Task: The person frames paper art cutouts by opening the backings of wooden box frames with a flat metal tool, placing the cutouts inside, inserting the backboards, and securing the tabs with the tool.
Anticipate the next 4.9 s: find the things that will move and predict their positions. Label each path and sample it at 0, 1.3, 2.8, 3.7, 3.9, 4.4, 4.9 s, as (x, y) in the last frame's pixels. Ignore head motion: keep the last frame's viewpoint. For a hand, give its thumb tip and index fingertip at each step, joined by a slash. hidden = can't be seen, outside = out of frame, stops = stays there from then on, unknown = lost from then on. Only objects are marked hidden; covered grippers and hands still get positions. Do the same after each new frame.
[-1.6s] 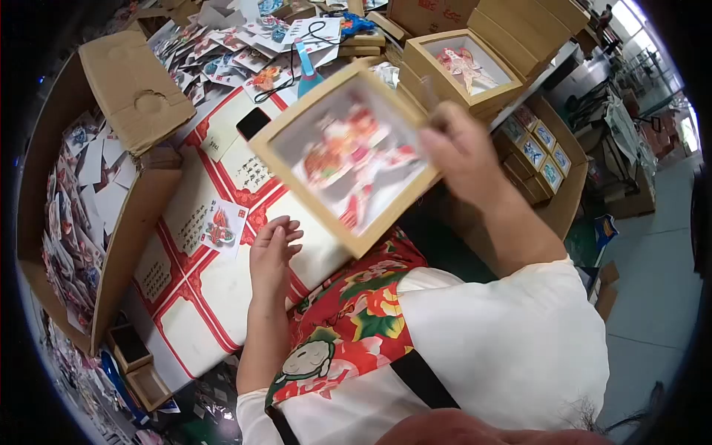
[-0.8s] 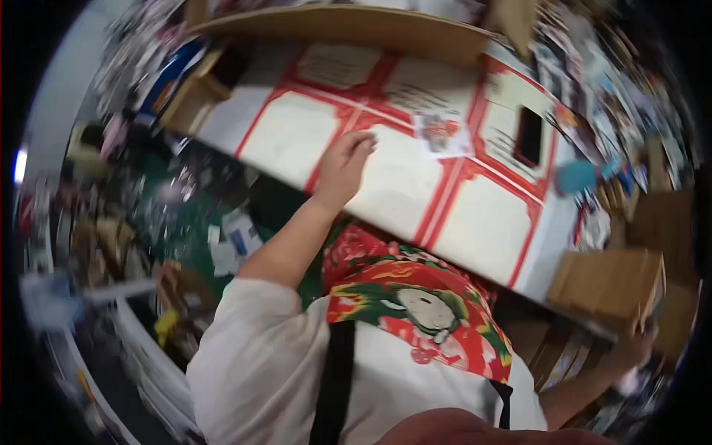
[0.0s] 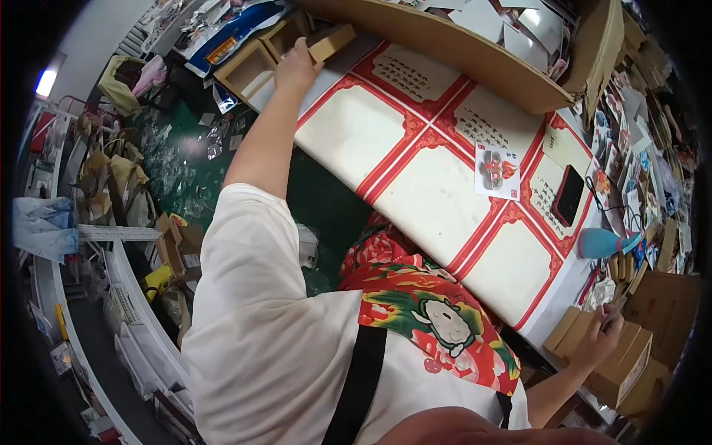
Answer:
wooden box frame: (328, 42) (499, 217) (496, 271) (490, 265) (489, 266) (489, 269) (494, 270)
flat metal tool: (613, 315) (554, 259) (510, 242) (535, 266) (536, 266) (543, 260) (491, 291)
black backboard with stand: (325, 32) (500, 217) (497, 272) (492, 267) (491, 268) (492, 271) (497, 270)
left hand: (317, 60)/(303, 46) (464, 189)/(486, 200) (497, 236)/(498, 230) (518, 261)/(527, 246) (519, 255)/(524, 247) (523, 252)/(525, 246) (462, 293)/(482, 276)
right hand: (602, 310)/(604, 311) (535, 265)/(536, 274) (519, 248)/(520, 244) (543, 282)/(543, 282) (544, 281)/(542, 280) (554, 260)/(557, 263) (502, 293)/(503, 292)

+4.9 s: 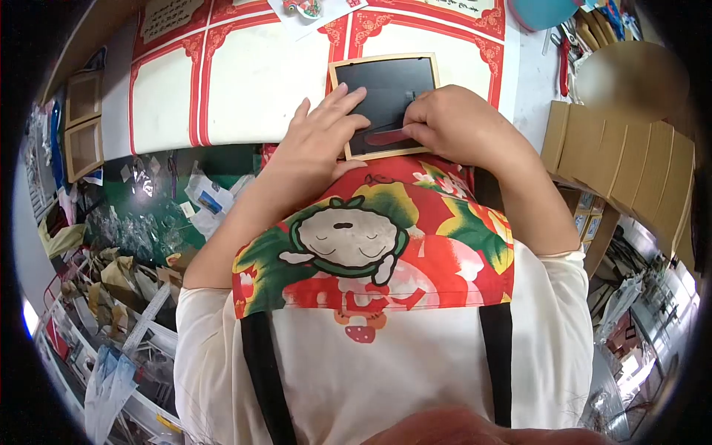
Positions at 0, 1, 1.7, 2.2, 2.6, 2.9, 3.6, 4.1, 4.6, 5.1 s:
wooden box frame: (386, 106) (394, 123) (399, 112) (403, 123) (382, 110) (386, 110) (442, 151) (361, 131) (350, 94) (360, 89)
flat metal tool: (394, 137) (451, 134) (451, 143) (442, 97) (376, 107) (495, 57) (584, 196) (499, 134) (449, 108) (458, 104)
black backboard with stand: (386, 105) (393, 114) (393, 104) (398, 116) (381, 110) (475, 89) (494, 91) stops
left hand: (355, 164)/(362, 128) (395, 166)/(394, 138) (420, 148)/(422, 127) (360, 124)/(350, 65) (318, 102)/(317, 80) (344, 106)/(330, 88) (287, 134)/(228, 3) (280, 148)/(203, 34) (306, 77)/(297, 51) unknown
right hand: (412, 131)/(417, 127) (478, 133)/(480, 128) (472, 141)/(475, 138) (446, 132)/(466, 123) (391, 121)/(400, 113) (492, 83)/(508, 86) (507, 190)/(540, 192) (494, 196)/(527, 195) (420, 123)/(422, 102) (431, 116)/(433, 111)

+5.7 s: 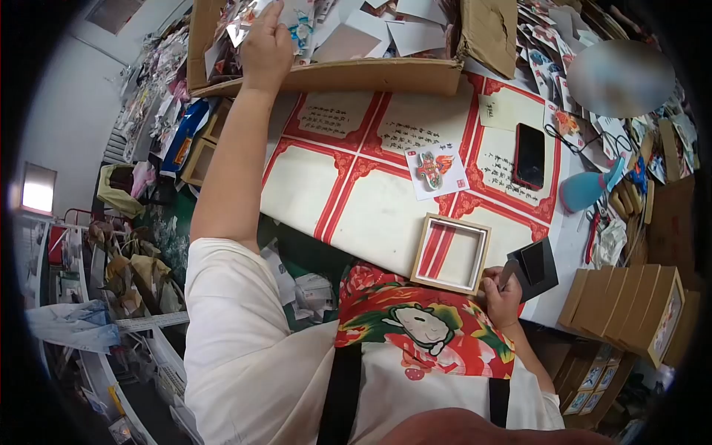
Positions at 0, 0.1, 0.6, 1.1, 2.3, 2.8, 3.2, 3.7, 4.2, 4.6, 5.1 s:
wooden box frame: (451, 255) (451, 254) (449, 278) (449, 278) (458, 258) (456, 261) (446, 258) stops
flat metal tool: (507, 274) (508, 272) (535, 254) (501, 250) (547, 252) (544, 251) (452, 293) (448, 286) (455, 275) (483, 268) (446, 266)
black backboard with stand: (533, 268) (533, 268) (533, 268) (533, 268) (533, 274) (528, 270) (456, 274) (445, 262) (447, 255) stops
white card with blue kite cutout: (287, 27) (307, 30) (461, 245) (454, 249) (455, 255) (454, 258) (442, 234) hidden hidden hidden hidden
left hand: (282, 21)/(279, 2) (285, 18)/(283, 0) (438, 213)/(439, 188) (415, 258)/(429, 256) (421, 280)/(433, 274) (422, 271)/(432, 266) (428, 246)/(436, 232) (417, 267)/(421, 246) (419, 252)/(420, 220) (426, 263)/(440, 239) (421, 254)/(435, 236)
right hand: (486, 281)/(489, 277) (486, 280)/(488, 275) (522, 258)/(514, 259) (485, 262)/(486, 256) (527, 264)/(537, 266) (533, 273)/(543, 271) (474, 289)/(475, 287) (463, 276)/(471, 274) (469, 268)/(473, 268) (472, 268)/(476, 255) (458, 267)/(460, 264)

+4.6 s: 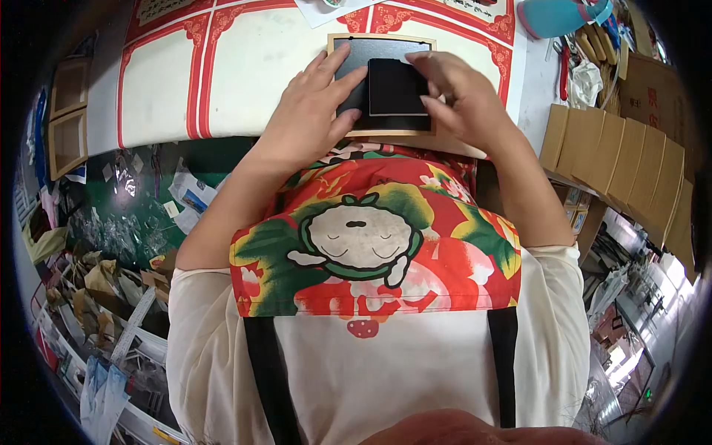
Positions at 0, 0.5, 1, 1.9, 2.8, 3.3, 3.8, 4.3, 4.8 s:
flat metal tool: (442, 100) (381, 105) (387, 119) (365, 126) (392, 37) (369, 57) (440, 57) (449, 78) (439, 120)
left hand: (349, 109)/(361, 69) (337, 97)/(352, 65) (339, 113)/(354, 65) (330, 120)/(349, 72) (342, 65)/(330, 12) (347, 75)/(358, 43) (395, 97)/(419, 58) (399, 105)/(421, 59) (415, 119)/(425, 79)
right hand: (424, 102)/(426, 82) (401, 103)/(403, 98) (405, 123)/(410, 108) (379, 124)/(400, 115) (409, 50)/(404, 35) (402, 84)/(385, 60) (461, 83)/(452, 64) (468, 100)/(460, 85) (463, 113)/(462, 105)

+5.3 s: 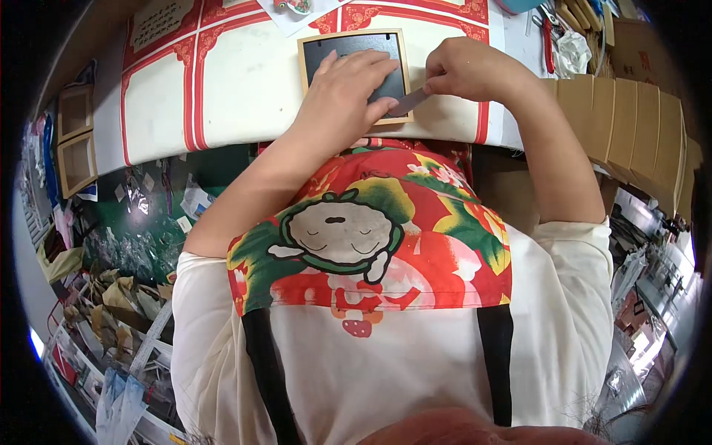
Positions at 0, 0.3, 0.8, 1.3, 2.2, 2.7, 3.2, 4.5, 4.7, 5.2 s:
wooden box frame: (356, 80) (355, 81) (278, 105) (496, 96) hidden (685, 153) stops
wooden box frame: (77, 164) (77, 164) (77, 164) (77, 164) (77, 164) (70, 162) (74, 158) (372, 89) (373, 93) (369, 98)
flat metal tool: (411, 101) (453, 41) (403, 69) (632, 195) (693, 238) (683, 187) (620, 114) (411, 35) (427, 39) (422, 68)
white card with blue kite cutout: hidden hidden (278, 104) (523, 114) hidden hidden hidden hidden hidden hidden
left hand: (385, 96)/(390, 60) (319, 74)/(299, 76) (299, 83)/(334, 67) (378, 48)/(394, 42) (274, 62)/(286, 56) (71, 154)/(58, 166) (76, 178)/(66, 182) (327, 86)/(321, 66) (345, 53)/(352, 40) (390, 69)/(397, 44)
right hand: (431, 86)/(439, 82) (457, 55)/(459, 69) (379, 116)/(377, 104) (608, 188)/(617, 173) (682, 199)/(695, 212) (668, 150)/(683, 134) (603, 92)/(610, 65) (428, 54)/(430, 44) (442, 58)/(442, 48) (456, 81)/(445, 72)

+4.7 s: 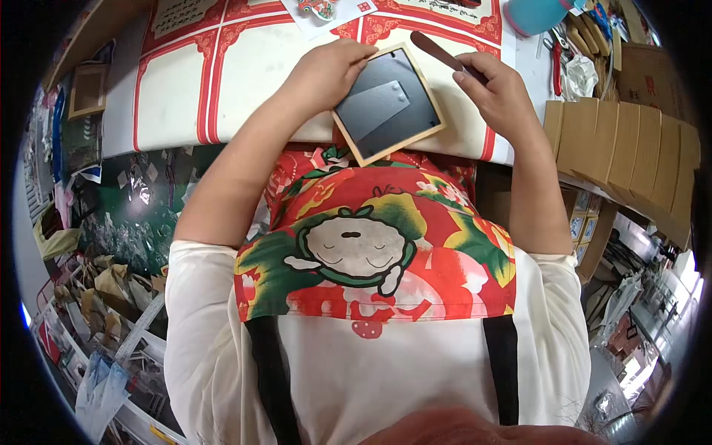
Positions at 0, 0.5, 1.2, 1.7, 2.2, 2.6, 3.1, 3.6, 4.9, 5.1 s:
wooden box frame: (386, 103) (391, 103) (393, 107) (392, 111) (389, 112) (380, 111) (378, 109) (379, 112) (391, 121) (393, 123)
flat metal tool: (443, 56) (436, 83) (451, 75) (447, 83) (415, 74) (379, 77) (389, 68) (372, 138) (439, 143) (439, 147)
left hand: (364, 62)/(372, 50) (405, 82)/(414, 58) (410, 71)/(419, 48) (410, 83)/(412, 70) (338, 56)/(343, 43) (352, 85)/(356, 62) (351, 64)/(352, 50) (342, 160)/(346, 126) (406, 162)/(412, 139) (408, 164)/(413, 142)
right hand: (456, 74)/(457, 65) (468, 98)/(458, 89) (479, 88)/(474, 79) (473, 92)/(465, 83) (454, 83)/(444, 74) (415, 88)/(405, 78) (405, 77)/(402, 67) (394, 142)/(389, 134) (465, 143)/(459, 133) (465, 149)/(459, 141)

